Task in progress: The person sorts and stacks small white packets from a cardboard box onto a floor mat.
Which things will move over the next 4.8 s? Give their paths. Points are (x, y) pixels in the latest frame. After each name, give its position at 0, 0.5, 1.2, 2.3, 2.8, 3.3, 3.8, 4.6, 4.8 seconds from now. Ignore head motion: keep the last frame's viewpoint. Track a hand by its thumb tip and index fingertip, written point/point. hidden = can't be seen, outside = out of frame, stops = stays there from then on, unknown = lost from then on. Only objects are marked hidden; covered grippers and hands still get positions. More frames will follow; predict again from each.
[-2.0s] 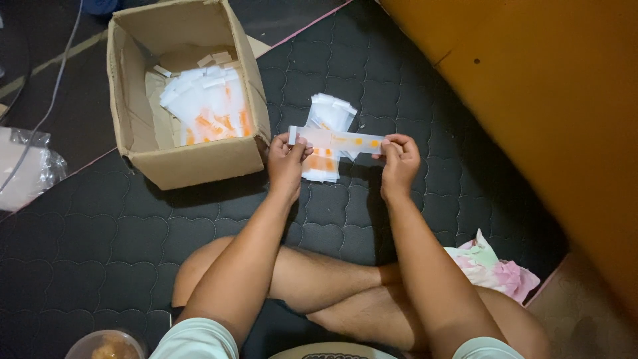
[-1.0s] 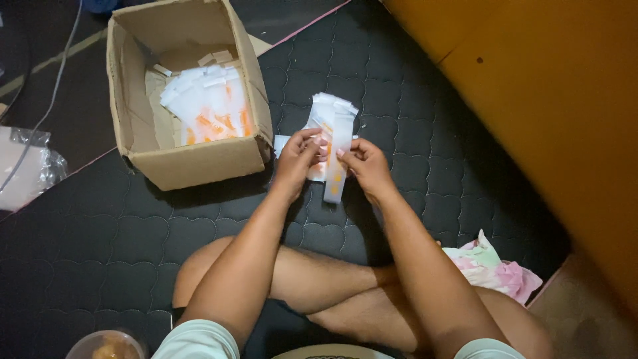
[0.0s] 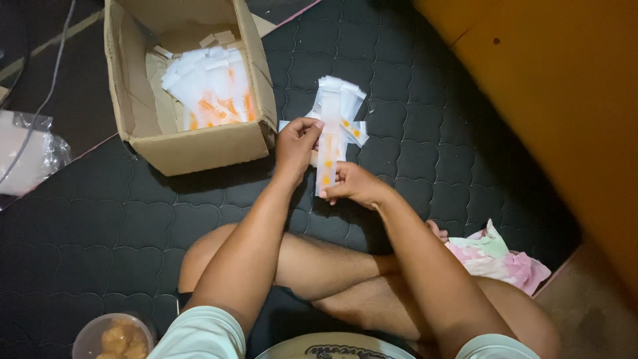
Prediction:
white packet with orange print: (328, 145) (326, 146) (326, 145) (332, 113) (324, 129) (323, 133) hidden hidden hidden
left hand: (319, 125)/(321, 125) (317, 125)/(320, 123) (317, 124)/(319, 123) (316, 134)/(319, 126) (310, 135)/(313, 129) (311, 135)/(312, 133) (153, 60)/(158, 53) (176, 111)/(180, 111) (153, 97)/(161, 98)
right hand: (324, 197)/(321, 181) (322, 199)/(319, 182) (323, 199)/(320, 183) (347, 127)/(345, 108) (364, 131)/(361, 114) (339, 135)/(340, 118) (228, 91)/(228, 86) (233, 106)/(232, 99) (213, 87)/(210, 85)

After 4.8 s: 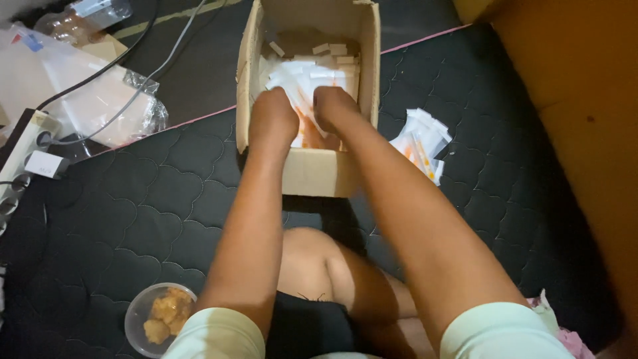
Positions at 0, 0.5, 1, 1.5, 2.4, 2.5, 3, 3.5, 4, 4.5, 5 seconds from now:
white packet with orange print: (311, 112) (418, 147) (451, 187) (442, 174) (444, 167) (445, 167) (444, 167) (440, 166) (441, 166) (441, 165) (431, 164)
left hand: (280, 108)/(281, 108) (375, 140)/(397, 161) (432, 175)/(430, 177) (423, 168)/(425, 174) (420, 159)/(421, 170) (421, 159)/(422, 168) (418, 160)/(422, 165) (413, 160)/(420, 157) (415, 161)/(421, 162) (413, 160)/(420, 157) (421, 160)/(422, 163)
right hand: (321, 107)/(317, 103) (458, 150)/(443, 140) (477, 203)/(468, 184) (450, 184)/(449, 181) (503, 185)/(482, 163) (503, 185)/(483, 164) (502, 185)/(483, 163) (502, 186)/(483, 163) (501, 185)/(482, 163) (502, 183)/(484, 161) (475, 183)/(498, 165)

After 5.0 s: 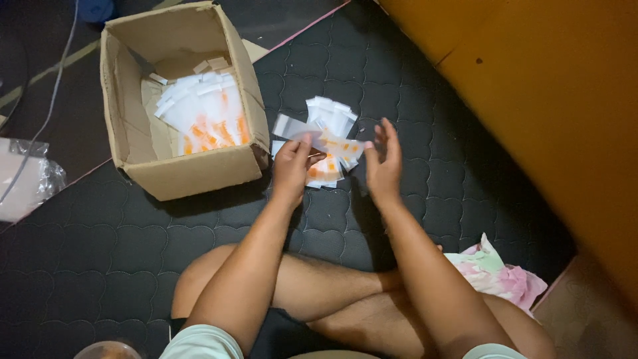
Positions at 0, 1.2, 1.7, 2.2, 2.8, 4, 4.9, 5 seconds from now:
white packet with orange print: (319, 139) (330, 156) (328, 155) (328, 155) (329, 154) (328, 153) (369, 145) (371, 145)
left hand: (305, 137)/(313, 140) (319, 143)/(320, 140) (319, 142)/(319, 139) (317, 141)/(317, 138) (318, 140)/(318, 137) (317, 139)/(317, 136) (334, 158)/(336, 144) (346, 165)/(343, 152)
right hand: (368, 145)/(383, 120) (331, 206)/(328, 191) (328, 208)/(325, 191) (329, 209)/(324, 190) (330, 209)/(326, 190) (330, 208)/(325, 189) (357, 149)/(366, 144) (363, 149)/(371, 146)

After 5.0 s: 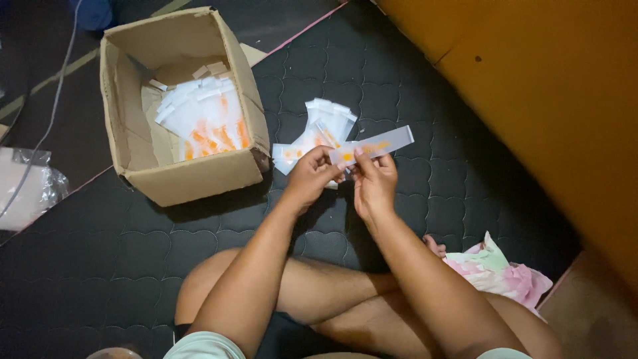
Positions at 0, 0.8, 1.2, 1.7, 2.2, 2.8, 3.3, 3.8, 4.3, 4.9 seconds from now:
white packet with orange print: (369, 147) (350, 138) (350, 138) (347, 140) (347, 140) (348, 137) (348, 134) (347, 140) stops
left hand: (343, 167)/(341, 154) (301, 140)/(305, 136) (300, 139)/(303, 135) (299, 141)/(302, 136) (299, 140)/(302, 136) (299, 139)/(302, 133) (295, 137)/(301, 132) (292, 136)/(300, 132) (301, 141)/(296, 137) (297, 140)/(297, 137)
right hand: (361, 151)/(369, 148) (402, 138)/(392, 135) (402, 137)/(392, 133) (393, 141)/(389, 141) (393, 140)/(389, 140) (398, 137)/(396, 137) (398, 133)/(398, 132) (405, 130)/(394, 135) (391, 139)/(403, 127) (389, 140)/(398, 129)

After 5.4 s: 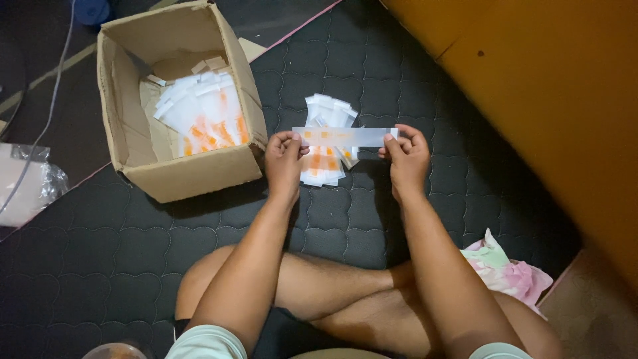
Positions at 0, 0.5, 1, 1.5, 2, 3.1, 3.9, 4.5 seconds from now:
white packet with orange print: (345, 137) (344, 137) (345, 138) (337, 150) (342, 164) (328, 162) (326, 162) (341, 155)
left hand: (296, 137)/(296, 135) (295, 137)/(295, 135) (297, 138)/(297, 135) (299, 138)/(301, 134) (327, 148)/(329, 145) (315, 144)/(316, 141) (314, 144)/(315, 140) (311, 138)/(317, 139)
right hand: (389, 137)/(397, 127) (389, 137)/(397, 127) (389, 137)/(397, 128) (382, 144)/(392, 118) (345, 155)/(347, 151) (325, 205)/(324, 190) (321, 205)/(321, 191) (325, 178)/(328, 166)

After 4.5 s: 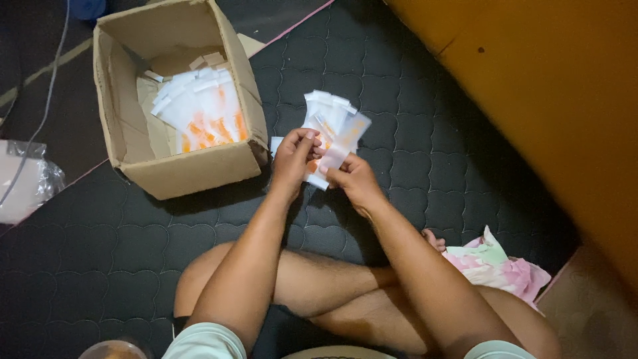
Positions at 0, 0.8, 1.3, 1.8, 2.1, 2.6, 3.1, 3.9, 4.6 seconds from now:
white packet with orange print: (340, 150) (360, 137) (344, 131) (342, 131) (342, 130) (342, 131) (343, 129) (344, 128) (341, 136)
left hand: (309, 133)/(316, 133) (313, 141)/(313, 140) (296, 135)/(301, 132) (292, 131)/(297, 131) (293, 132)/(296, 131) (293, 132)/(297, 130) (289, 131)/(297, 127) (290, 130)/(295, 127) (299, 136)/(288, 124)
right hand: (324, 173)/(326, 161) (392, 130)/(387, 123) (401, 128)/(391, 121) (398, 129)/(389, 122) (397, 129)/(389, 120) (398, 129)/(389, 121) (395, 129)/(389, 120) (399, 129)/(395, 127) (386, 137)/(395, 122)

